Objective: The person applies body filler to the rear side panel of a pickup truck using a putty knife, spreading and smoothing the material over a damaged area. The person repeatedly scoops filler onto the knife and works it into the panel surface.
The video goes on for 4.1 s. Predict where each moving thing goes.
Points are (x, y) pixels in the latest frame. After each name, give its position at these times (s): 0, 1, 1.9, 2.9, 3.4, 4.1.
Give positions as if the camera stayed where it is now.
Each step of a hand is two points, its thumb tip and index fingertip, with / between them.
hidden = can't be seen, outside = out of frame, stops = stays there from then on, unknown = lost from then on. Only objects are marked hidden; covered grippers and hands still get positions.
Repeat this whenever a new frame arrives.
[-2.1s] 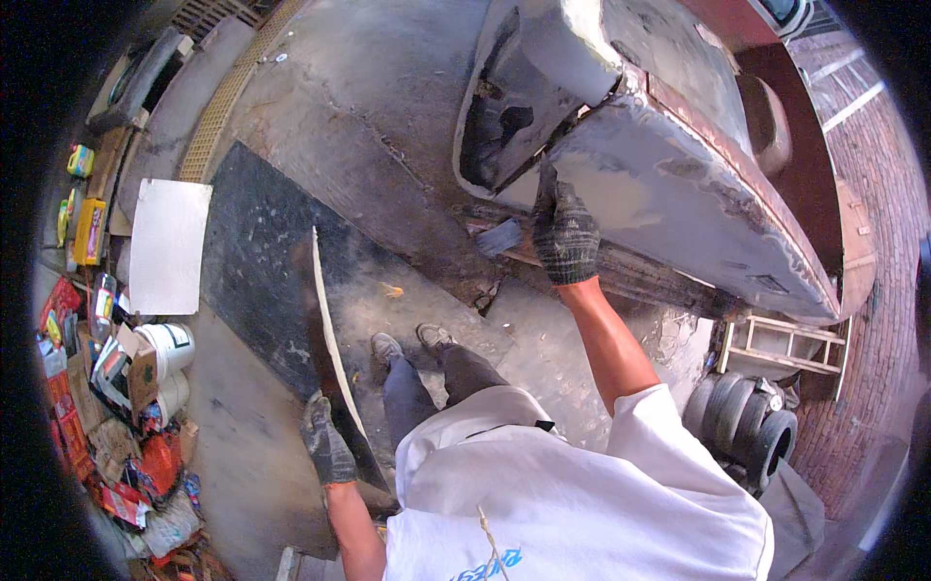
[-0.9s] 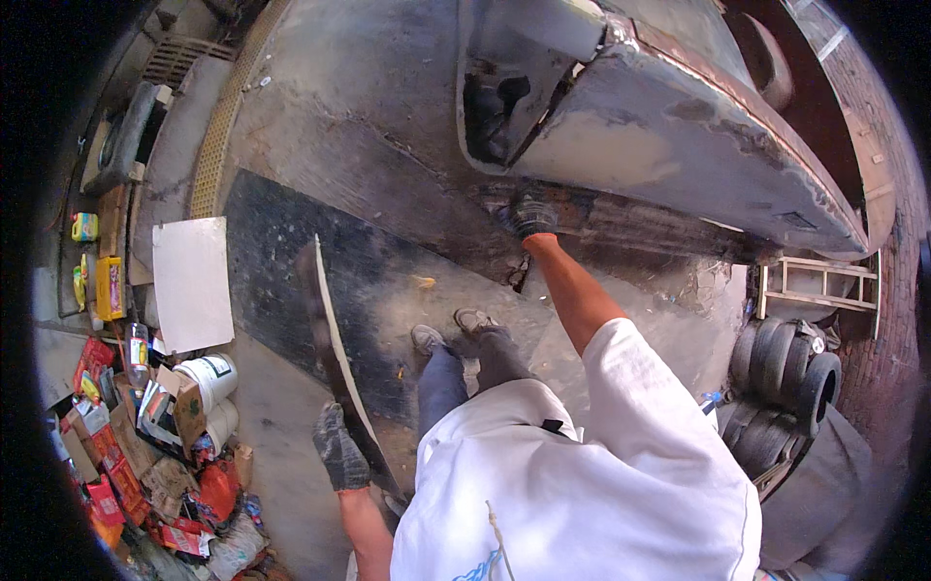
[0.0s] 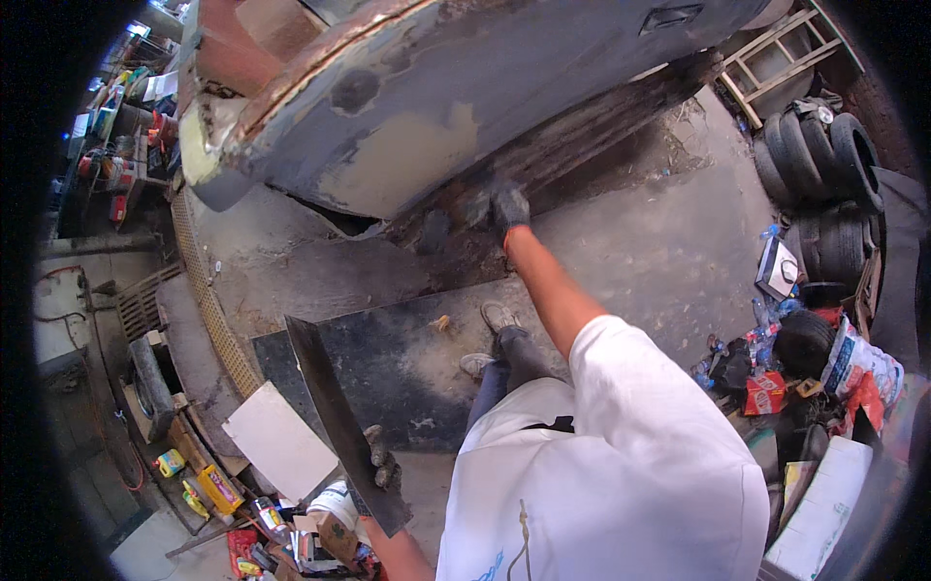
long metal spreader blade: (340, 424) (345, 409) (249, 448) (304, 408) (225, 494) (297, 431)
light gray steel putty knife: (477, 208) (460, 123) (391, 316) (208, 337) (345, 386) (220, 388)
left hand: (350, 450)/(372, 428) (356, 434)/(379, 416) (298, 447)/(263, 446) (370, 448)/(372, 456) (283, 489)/(272, 478) (361, 454)/(351, 457)
right hand: (493, 186)/(488, 189) (470, 125)/(477, 127) (411, 317)/(412, 313) (229, 322)/(230, 299) (357, 385)/(358, 377) (228, 373)/(216, 354)

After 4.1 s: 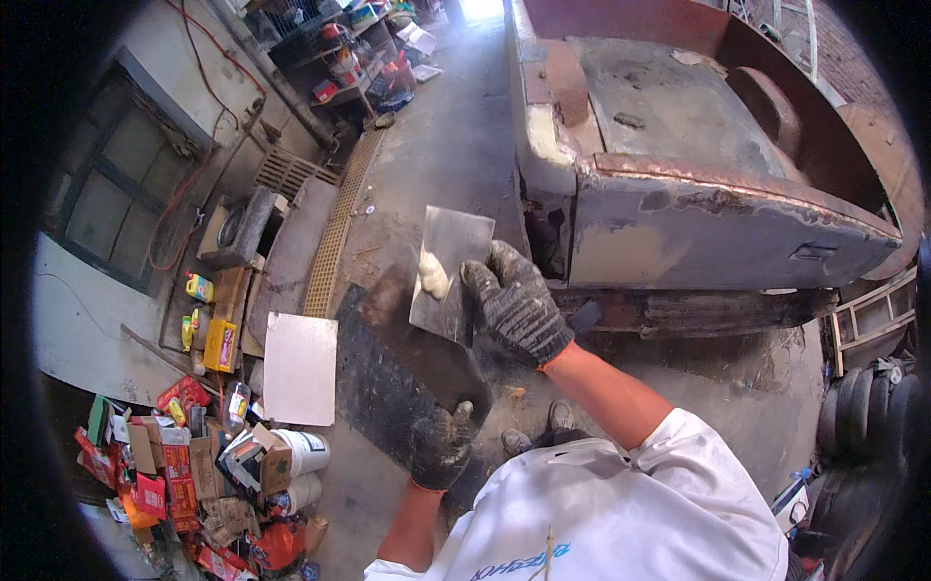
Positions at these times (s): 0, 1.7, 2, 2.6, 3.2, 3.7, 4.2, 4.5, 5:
long metal spreader blade: (429, 356) (352, 411) (367, 445) (369, 389) (297, 355) (442, 397) (601, 371) (618, 341) (615, 336)
light gray steel putty knife: (451, 273) (434, 238) (401, 260) (354, 455) (430, 376) (493, 283) (678, 424) (721, 430) (718, 407)
left hand: (464, 408)/(452, 407) (348, 427)/(366, 403) (362, 450)/(419, 432) (364, 411)/(395, 400) (357, 413)/(345, 404) (421, 442)/(418, 436) (574, 391)/(570, 383) (595, 361)/(589, 357) (591, 359)/(587, 359)
right hand: (475, 271)/(472, 254) (452, 236)/(443, 228) (413, 250)/(413, 255) (382, 425)/(367, 410) (443, 376)/(450, 358) (494, 322)/(510, 293) (677, 441)/(680, 440) (726, 437)/(722, 446) (725, 413)/(723, 416)

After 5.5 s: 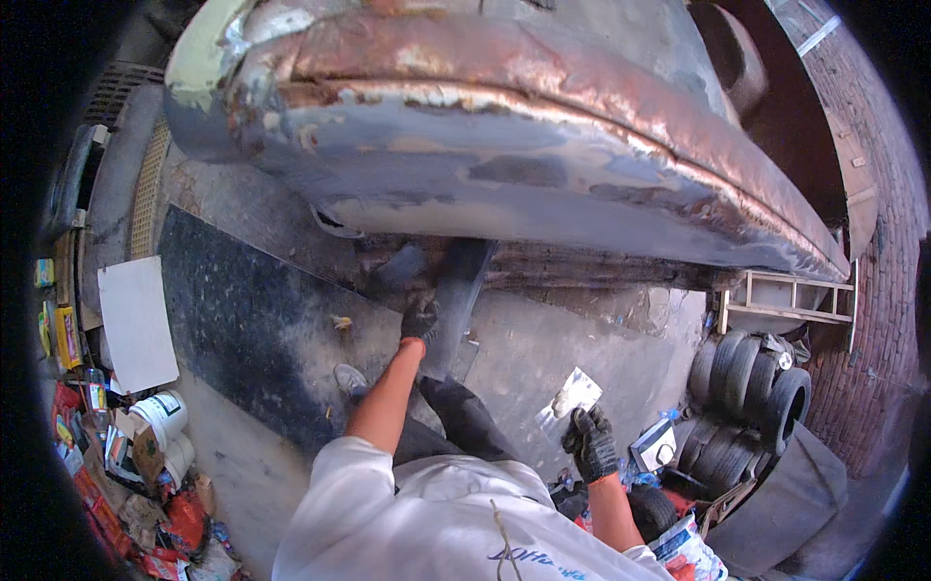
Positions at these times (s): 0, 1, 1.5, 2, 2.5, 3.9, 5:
long metal spreader blade: (458, 298) (479, 303) (472, 308) (472, 308) (472, 308) (472, 308) hidden
light gray steel putty knife: (569, 405) (571, 394) (570, 399) (548, 380) (337, 276) (150, 92) hidden
dark steel putty knife: (400, 266) (400, 266) (400, 266) (407, 266) (145, 374) hidden hidden
left hand: (434, 304)/(428, 294) (467, 283)/(458, 278) (413, 288)/(407, 272) (383, 267)/(394, 258) (208, 324)/(208, 305) unknown
right hand: (579, 410)/(573, 412) (577, 400)/(573, 407) (581, 403)/(576, 404) (559, 386)/(555, 382) (348, 324)/(348, 290) (152, 100)/(176, 79) outside

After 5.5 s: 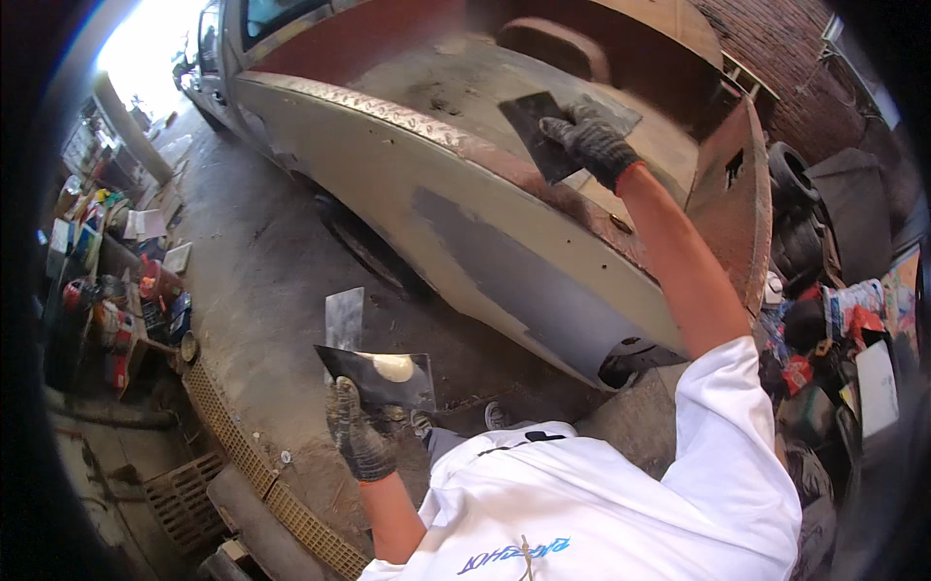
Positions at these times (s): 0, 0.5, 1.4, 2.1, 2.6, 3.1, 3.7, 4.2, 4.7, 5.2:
light gray steel putty knife: (343, 325) (299, 305) (297, 298) (266, 263) (277, 246) (250, 245) (249, 227) (229, 231) (248, 190) (264, 83)
dark steel putty knife: (378, 378) (323, 355) (316, 352) (304, 287) (335, 262) (315, 247) (290, 230) (297, 240) (312, 223) (296, 117)
black rectangular putty knife: (543, 135) (618, 203) (581, 218) (434, 343) (440, 290) (440, 270) (392, 303) (399, 258) (380, 284) (483, 289)
left hand: (342, 388)/(343, 372) (287, 356)/(295, 344) (284, 351)/(292, 338) (294, 312)/(284, 292) (309, 288)/(295, 271) (292, 270)/(284, 262) (265, 251)/(269, 247) (275, 257)/(265, 253) (287, 226)/(279, 226) (284, 130)/(273, 114)
right hand: (541, 131)/(549, 129) (587, 206)/(606, 198) (539, 215)/(545, 221) (425, 351)/(413, 325) (430, 290)/(410, 266) (407, 261)/(400, 235) (369, 284)/(367, 272) (375, 250)/(350, 220) (371, 267)/(349, 235) (459, 227)/(478, 211)

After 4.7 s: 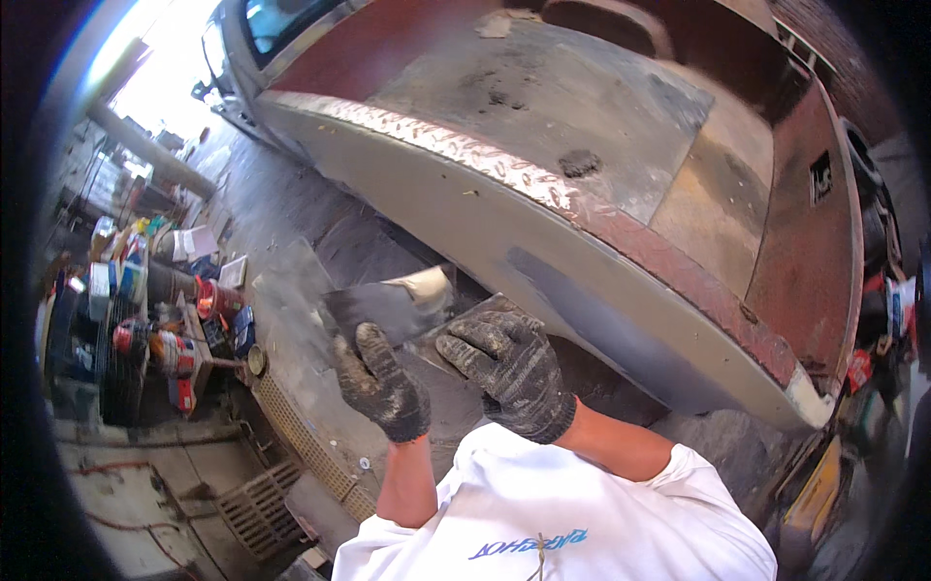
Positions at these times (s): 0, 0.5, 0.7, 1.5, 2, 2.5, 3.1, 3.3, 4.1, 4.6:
light gray steel putty knife: (303, 288) (287, 128) (302, 122) (315, 130) (331, 137) (362, 146) (331, 129) (329, 127) (333, 125) (337, 126)
dark steel putty knife: (390, 306) (339, 155) (342, 154) (345, 169) (359, 179) (390, 196) (366, 172) stops
black rectangular putty knife: (468, 331) (560, 305) (551, 270) (537, 249) (528, 263) (409, 235) (531, 232) (538, 235) (527, 265) (536, 233)
left hand: (364, 328)/(352, 322) (328, 181)/(309, 166) (329, 174)/(314, 156) (327, 181)/(319, 166) (332, 190)/(328, 171) (362, 189)/(375, 185) (333, 171)/(344, 167) (330, 168)/(341, 170) (335, 169)/(343, 167) (337, 171)/(344, 169)
right hand: (476, 374)/(447, 346) (571, 312)/(590, 287) (537, 320)/(544, 262) (513, 274)/(510, 233) (508, 286)/(508, 238) (384, 264)/(380, 227) (501, 254)/(505, 212) (506, 258)/(512, 217) (500, 276)/(504, 240) (503, 251)/(507, 213)

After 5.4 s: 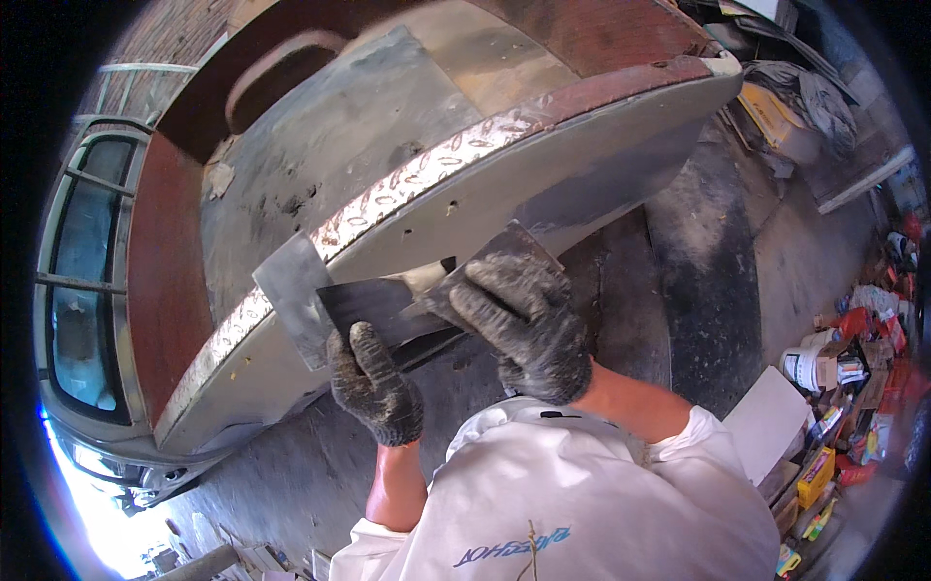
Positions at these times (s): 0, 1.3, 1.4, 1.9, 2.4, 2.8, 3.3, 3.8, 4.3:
light gray steel putty knife: (295, 295) (257, 316) (257, 315) (249, 327) (254, 320) (257, 311) (254, 313) (257, 313) (258, 294)
dark steel putty knife: (384, 302) (341, 315) (341, 315) (334, 323) (339, 322) (343, 316) (343, 318) (346, 317) (346, 307)
black rectangular putty knife: (492, 273) (514, 191) (514, 198) (533, 218) (533, 169) (530, 171) (542, 222) (565, 150) (561, 152)
left hand: (356, 331)/(357, 316) (314, 347)/(318, 333) (312, 348)/(315, 333) (306, 356)/(310, 342) (311, 355)/(316, 344) (313, 348)/(318, 340) (312, 349)/(318, 341) (320, 356)/(309, 339) (313, 339)/(312, 329)
right hand: (495, 329)/(461, 295) (506, 239)/(478, 207) (506, 244)/(480, 213) (525, 258)/(496, 228) (528, 220)/(495, 178) (524, 224)/(491, 186) (530, 256)/(507, 229) (561, 197)/(534, 157) (554, 195)/(527, 160)

